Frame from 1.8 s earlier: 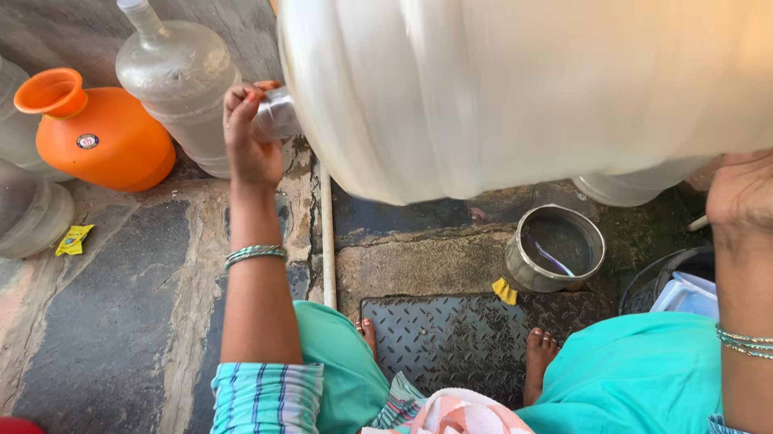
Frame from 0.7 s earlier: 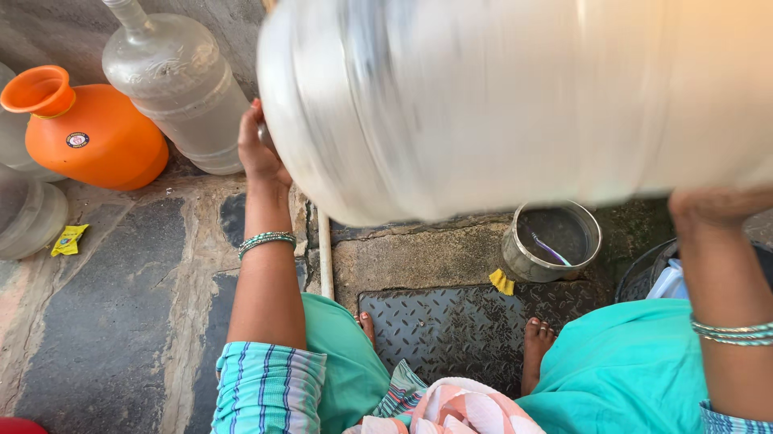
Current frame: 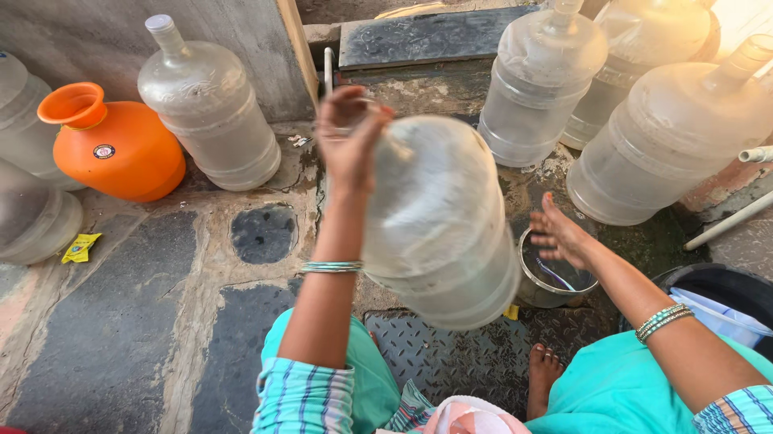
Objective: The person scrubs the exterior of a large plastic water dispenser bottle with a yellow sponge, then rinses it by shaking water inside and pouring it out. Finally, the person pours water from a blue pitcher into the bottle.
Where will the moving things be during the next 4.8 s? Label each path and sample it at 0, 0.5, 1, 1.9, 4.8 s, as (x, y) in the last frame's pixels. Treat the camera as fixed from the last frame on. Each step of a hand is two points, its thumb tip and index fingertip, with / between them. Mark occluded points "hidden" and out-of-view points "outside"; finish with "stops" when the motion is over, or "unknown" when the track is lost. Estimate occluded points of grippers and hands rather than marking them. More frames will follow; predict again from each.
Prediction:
large clear plastic water bottle: (435, 223) (440, 241) (462, 235) (466, 238) (491, 81)
left hand: (383, 110)/(363, 85) (521, 199)/(494, 156) (511, 206)/(490, 162) (502, 211)/(490, 168) (317, 136)/(239, 53)
right hand: (548, 193)/(533, 213) (463, 223)/(477, 175) (466, 196)/(484, 170) (465, 204)/(484, 178) unknown

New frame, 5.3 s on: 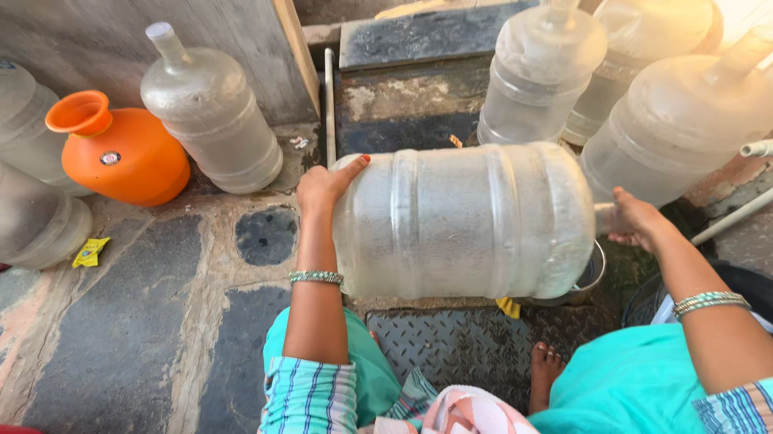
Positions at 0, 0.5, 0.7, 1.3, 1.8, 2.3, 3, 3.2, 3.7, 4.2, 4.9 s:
large clear plastic water bottle: (465, 222) (502, 121) (478, 142) (493, 124) (468, 222) (505, 115) (473, 197) (470, 212) (467, 213) (496, 101) (457, 185)
left hand: (370, 156)/(329, 179) (365, 186)/(250, 84) (355, 129)/(305, 125) (342, 230)/(225, 136) (368, 170)/(321, 193) (348, 171)/(289, 98) (370, 159)/(320, 164) (371, 165)/(327, 178) (368, 167)/(325, 182) (279, 158)/(261, 106) (335, 160)/(301, 161)
right hand: (619, 183)/(610, 205) (732, 112)/(697, 115) (649, 163)/(630, 176) outside/(731, 101) (630, 185)/(619, 206) (705, 132)/(668, 137) (634, 177)/(615, 199) (624, 188)/(607, 214) (622, 187)/(607, 214) (742, 122)/(709, 122) (643, 151)/(620, 177)

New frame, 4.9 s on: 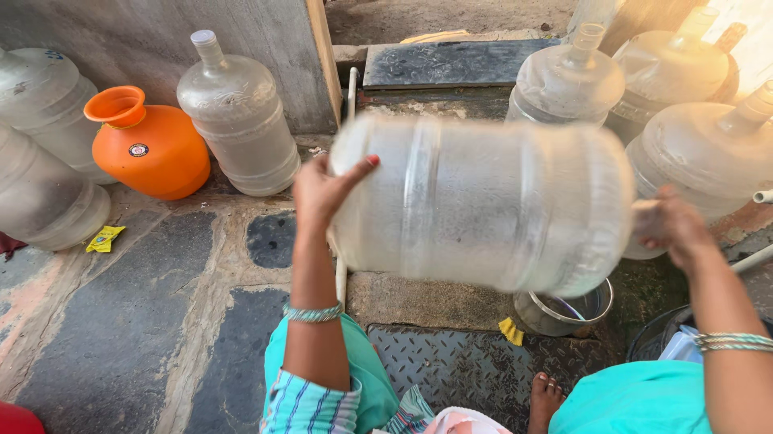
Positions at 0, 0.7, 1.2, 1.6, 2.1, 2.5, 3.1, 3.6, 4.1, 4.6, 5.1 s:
large clear plastic water bottle: (481, 203) (502, 243) (563, 141) (506, 231) (543, 139) (491, 239) (498, 236) (535, 238) (569, 248) stops
left hand: (370, 167)/(336, 166) (408, 181)/(373, 199) (392, 177)/(353, 105) (414, 174)/(376, 181) (409, 155)/(354, 109) (399, 176)/(356, 195) (411, 178)/(367, 194) (465, 178)/(422, 194) (513, 184)/(469, 195) (521, 176)/(477, 188) (521, 174)/(482, 185)
right hand: (665, 187)/(641, 211) (677, 213)/(663, 242) outside/(737, 173) (681, 214)/(655, 240) (751, 176)/(700, 176) (648, 221)/(631, 243) (661, 225)/(643, 247) (685, 235)/(667, 251) (699, 264)/(681, 278) stops

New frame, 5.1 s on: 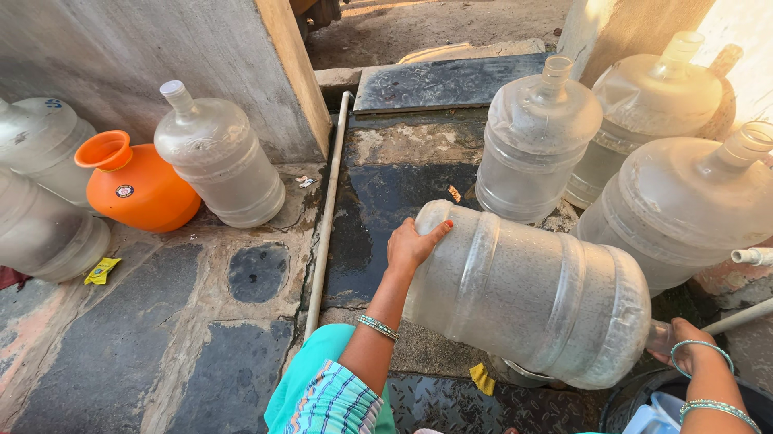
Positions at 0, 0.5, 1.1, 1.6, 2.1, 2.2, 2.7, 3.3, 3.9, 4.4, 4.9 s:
large clear plastic water bottle: (527, 294) (524, 294) (522, 295) (524, 298) (497, 291) (479, 283) (410, 215) (424, 262) (488, 260) (498, 278) (501, 280)
left hand: (452, 225)/(421, 232) (450, 226)/(422, 233) (452, 226)/(417, 228) (449, 233)/(418, 231) (408, 229)/(381, 235) (387, 226)/(358, 232) (236, 250)/(228, 197) (294, 221)/(264, 219) (389, 211)/(358, 209) (418, 216)/(385, 225) (420, 218)/(386, 225)
right hand: (671, 318)/(659, 328) (669, 319)/(657, 328) (673, 323)/(665, 327) (676, 322)/(675, 338) (654, 297)/(648, 316) (635, 288)/(628, 310) (654, 225)/(636, 222) (642, 242)/(628, 248) (673, 266)/(651, 282) (664, 290)/(646, 318) (664, 292)/(647, 317)

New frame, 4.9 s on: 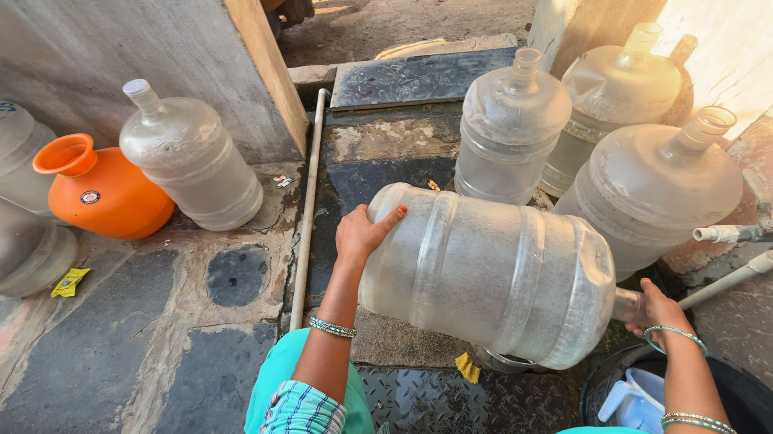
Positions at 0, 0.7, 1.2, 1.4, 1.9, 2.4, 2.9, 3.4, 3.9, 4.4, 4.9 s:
large clear plastic water bottle: (488, 272) (447, 224) (445, 223) (422, 292) (425, 213) (425, 224) (435, 217) (402, 192) (431, 269) (441, 201) (432, 289)
left hand: (407, 213)/(373, 222) (277, 222)/(275, 191) (282, 231)/(269, 202) (311, 230)/(296, 240) (186, 341)/(150, 232) (246, 225)/(267, 198) (290, 221)/(272, 193) (152, 275)/(153, 198) (318, 226)/(293, 225) (191, 363)/(129, 247) (328, 230)/(301, 233)
right hand: (643, 278)/(628, 303) (674, 238)/(647, 241) (657, 241)/(632, 253) (587, 273)/(588, 292) (660, 235)/(621, 232) (652, 244)/(630, 242) (631, 252)/(604, 255) (686, 272)/(656, 237) (608, 259)/(594, 281) (704, 219)/(642, 211) (598, 271)/(584, 304)

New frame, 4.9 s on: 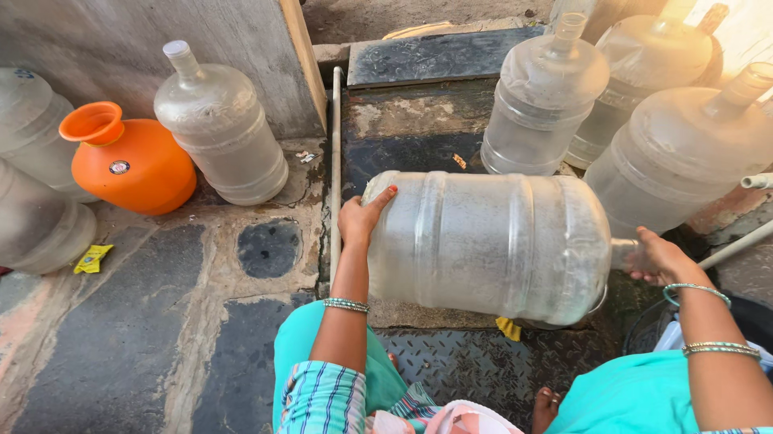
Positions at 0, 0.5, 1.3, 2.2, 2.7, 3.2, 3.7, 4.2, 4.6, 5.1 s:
large clear plastic water bottle: (488, 246) (543, 148) (534, 153) (539, 146) (489, 246) (526, 148) (495, 196) (557, 149) (517, 206) (586, 187)
left hand: (399, 186)/(362, 194) (377, 205)/(345, 146) (334, 226)/(329, 152) (401, 225)/(337, 141) (400, 197)/(360, 206) (396, 202)/(350, 139) (380, 184)/(352, 165) (404, 198)/(355, 142) (411, 181)/(374, 177) (622, 268)/(595, 132)
right hand: (638, 224)/(623, 258) outside/(714, 180) (749, 162)/(690, 167) (747, 174)/(685, 167) (649, 222)/(634, 248) (726, 188)/(692, 183) (710, 203)/(681, 211) (748, 184)/(709, 187) (720, 203)/(691, 215) (602, 192)/(578, 181)

